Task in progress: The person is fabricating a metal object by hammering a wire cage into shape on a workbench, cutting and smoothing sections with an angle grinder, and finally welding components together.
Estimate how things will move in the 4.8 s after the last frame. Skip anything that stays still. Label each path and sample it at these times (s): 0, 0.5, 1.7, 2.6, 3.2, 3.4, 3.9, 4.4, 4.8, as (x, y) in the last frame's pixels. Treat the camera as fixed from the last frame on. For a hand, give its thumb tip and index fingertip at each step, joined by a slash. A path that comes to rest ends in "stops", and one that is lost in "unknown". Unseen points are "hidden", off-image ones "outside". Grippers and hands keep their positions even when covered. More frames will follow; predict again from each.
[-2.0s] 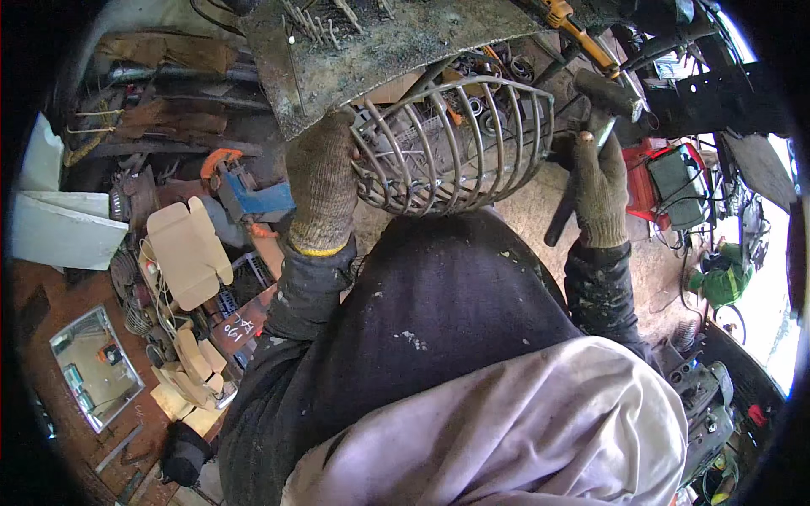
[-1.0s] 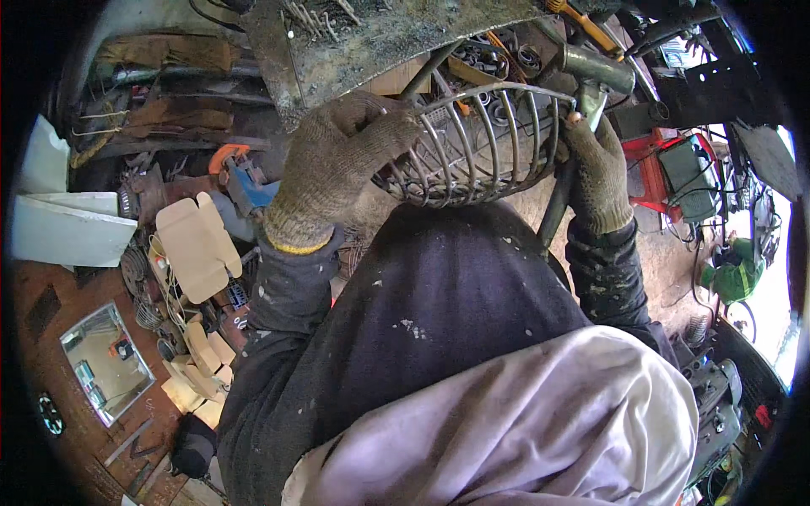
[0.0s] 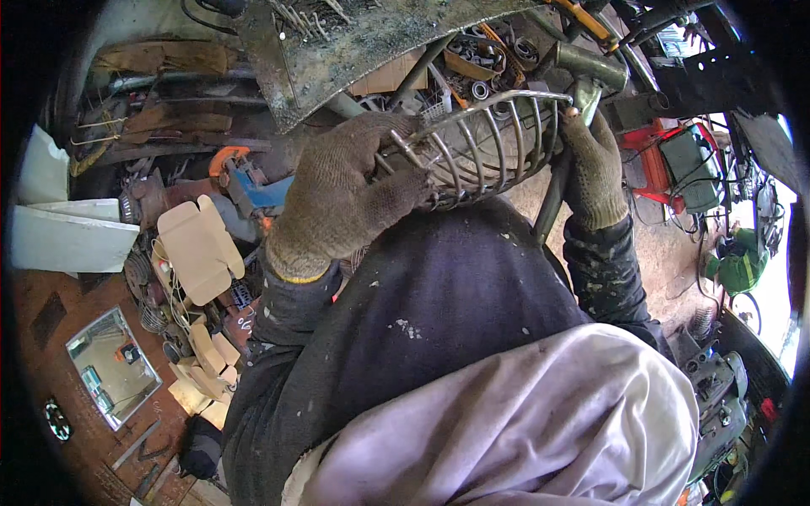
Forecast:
curved wire cage: (471, 149) (495, 157) (449, 126) (451, 129) (446, 102) (428, 125) (458, 145) (463, 141) (461, 133)
metal-handled hammer: (578, 124) (563, 117) (668, 212) (594, 133) (499, 155) (584, 135) (576, 105) (573, 101) (570, 98)
left hand: (429, 168)/(412, 132) (464, 197)/(462, 151) (429, 161)/(407, 133) (430, 165)/(407, 146) (427, 163)/(395, 148) (398, 158)/(379, 143) (384, 171)/(370, 156) (400, 141)/(394, 137) (401, 122)/(403, 120)
right hand: (570, 106)/(554, 99) (558, 105)/(541, 105) (570, 218)/(554, 166) (562, 161)/(553, 112) (504, 191)/(509, 150) (563, 159)/(554, 122) (568, 88)/(555, 83) (546, 93)/(547, 82) (543, 86)/(539, 82)

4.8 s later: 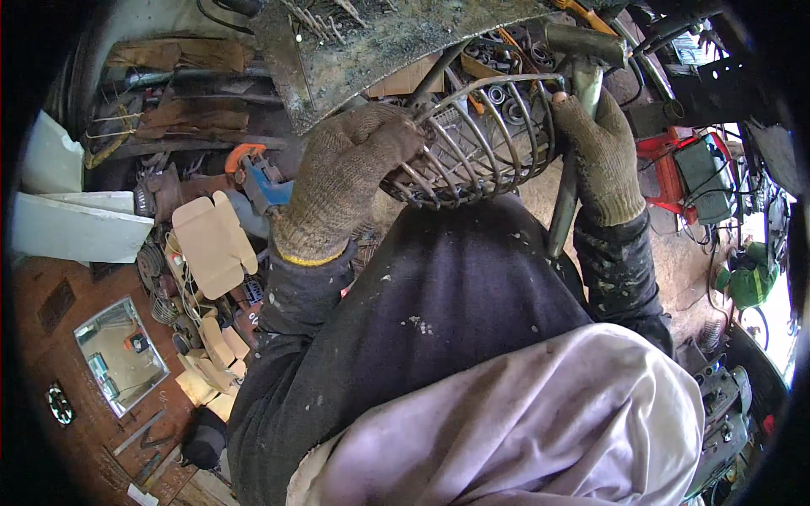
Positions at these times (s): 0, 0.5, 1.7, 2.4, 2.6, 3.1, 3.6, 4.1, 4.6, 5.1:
curved wire cage: (473, 142) (477, 123) (444, 138) (401, 57) (374, 33) (279, 69) (289, 51) (307, 54) (322, 50) (306, 26)
metal-handled hammer: (582, 108) (586, 106) (565, 85) (538, 63) (510, 46) (505, 51) (459, 15) (482, 19) stops
left hand: (414, 130)/(416, 127) (394, 126)/(387, 78) (383, 111)/(376, 98) (291, 137)/(312, 113) (297, 117)/(343, 81) (212, 130)/(225, 101) (196, 101)/(223, 68) (212, 89)/(233, 66) (240, 73)/(267, 49) (231, 58)/(261, 38)
right hand: (556, 95)/(552, 90) (571, 83)/(562, 83) (543, 88)/(541, 60) (509, 31)/(501, 34) (472, 17)/(469, 26) (456, 40)/(475, 37) (456, 18)/(439, 1) (424, 63)/(419, 43) (428, 59)/(428, 39) (430, 56)/(431, 38)

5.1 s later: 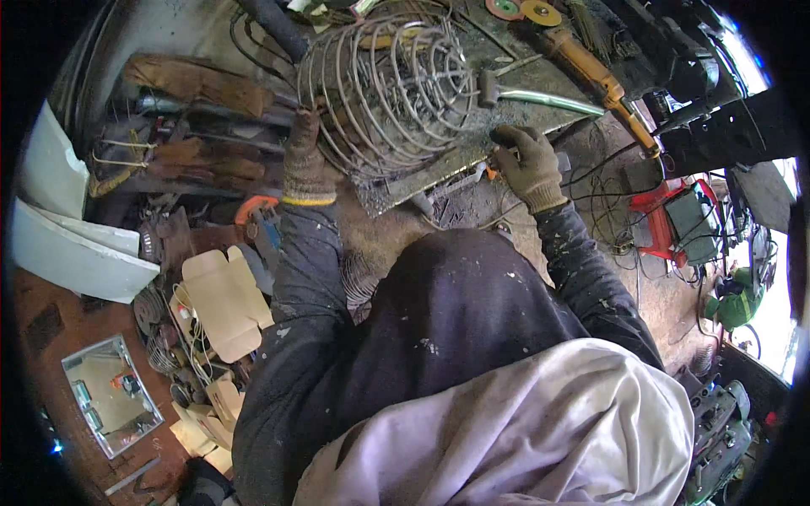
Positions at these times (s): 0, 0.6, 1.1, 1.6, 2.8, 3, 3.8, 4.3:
curved wire cage: (386, 96) (404, 115) (392, 113) stops
orange angle grinder: (589, 72) (589, 72) (600, 79) (576, 74) (560, 81) (563, 81) (637, 122) (630, 135)
left hand: (300, 114)/(327, 95) (330, 107)/(343, 100) (333, 110)/(314, 103) (490, 175)/(483, 158) (619, 128)/(594, 110) (623, 130)/(597, 109) (643, 191)/(632, 130) (540, 94)/(511, 62)
right hand: (501, 150)/(502, 131) (500, 150)/(500, 130) (599, 101)/(608, 86) (619, 132)/(617, 131) (601, 193)/(582, 164) (601, 190)/(586, 161) (630, 134)/(629, 118) (637, 130)/(636, 114)

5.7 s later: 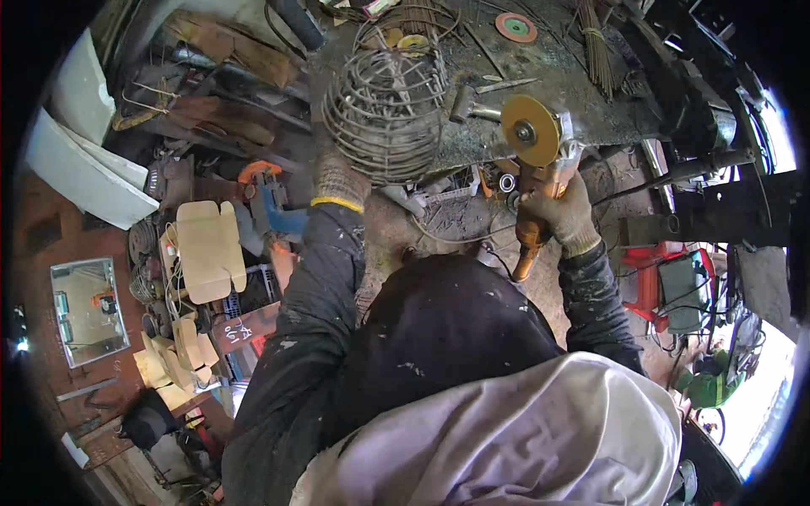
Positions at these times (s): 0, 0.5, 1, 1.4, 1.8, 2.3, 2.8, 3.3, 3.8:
curved wire cage: (385, 114) (390, 116) (389, 122) (388, 120) (385, 110) (397, 120) (389, 124) (398, 127) (398, 131)
orange angle grinder: (547, 175) (533, 170) (539, 172) (542, 182) (538, 174) (530, 171) (520, 157) (513, 141) (511, 139)
left hand: (327, 121)/(354, 108) (324, 119)/(329, 121) (414, 67)/(411, 51) (409, 65)/(415, 59) (363, 47)/(386, 39) (402, 56)/(389, 53) (384, 49)/(376, 28) (398, 46)/(371, 58) (392, 52)/(370, 66)
right hand: (527, 195)/(536, 160) (510, 192)/(526, 161) (515, 194)/(531, 166) (519, 203)/(537, 171) (516, 197)/(531, 166) (510, 201)/(526, 163) (506, 189)/(517, 146) (498, 174)/(510, 129) (495, 173)/(506, 130)

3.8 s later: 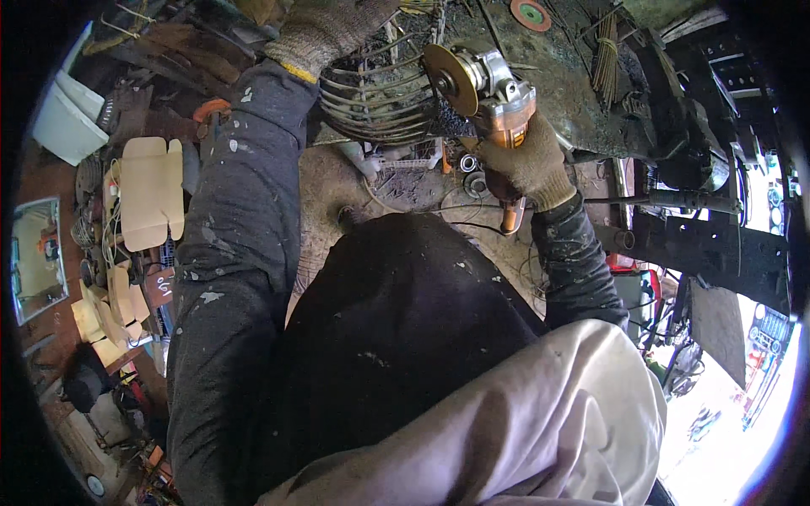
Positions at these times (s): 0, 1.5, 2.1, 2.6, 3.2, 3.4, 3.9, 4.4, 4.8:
orange angle grinder: (501, 116) (508, 112) (509, 124) (508, 117) (516, 113) (517, 114) (517, 113) (519, 111) (525, 114)
left hand: outside/(372, 4) outside/(366, 1) outside outside outside outside outside outside outside
right hand: (477, 146)/(497, 107) (471, 137)/(502, 99) (487, 158)/(508, 118) (481, 153)/(506, 110) (488, 149)/(507, 107) (486, 148)/(509, 107) (485, 146)/(510, 111) (487, 142)/(509, 105) (492, 132)/(509, 100)

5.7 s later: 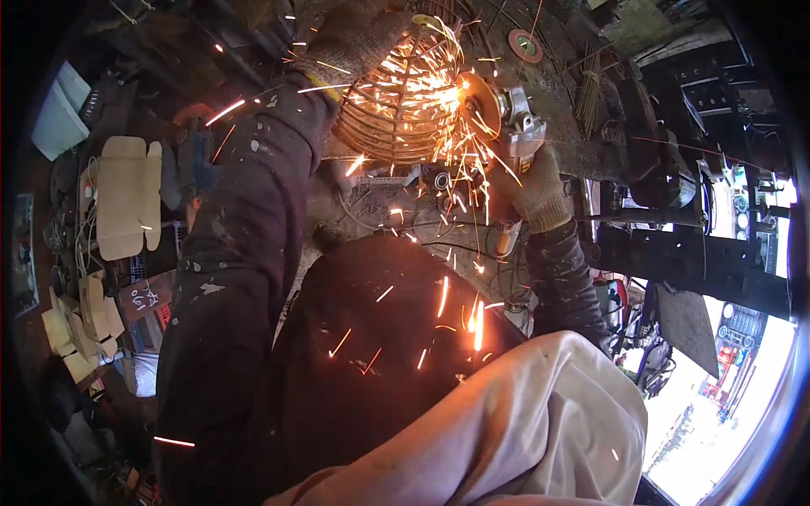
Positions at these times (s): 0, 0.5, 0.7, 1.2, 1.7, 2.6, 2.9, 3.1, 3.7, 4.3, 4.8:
orange angle grinder: (518, 139) (516, 132) (516, 133) (518, 131) (522, 136) (516, 133) (517, 137) (517, 135) (533, 153) (513, 165) (524, 138)
left hand: (406, 18)/(404, 9) (408, 16)/(407, 7) (404, 15)/(404, 7) (408, 16)/(407, 9) (412, 17)/(405, 13) (420, 7)/outside (422, 10)/outside (423, 13)/outside (390, 20)/(383, 10) (354, 22)/(351, 15) (403, 27)/(399, 17)
right hand: (489, 160)/(509, 128) (490, 163)/(507, 131) (491, 162)/(505, 131) (495, 158)/(510, 128) (496, 159)/(510, 128) (493, 157)/(508, 128) (491, 167)/(510, 132) (492, 166)/(509, 131) (504, 176)/(521, 147) (490, 192)/(504, 157) (499, 170)/(517, 131)

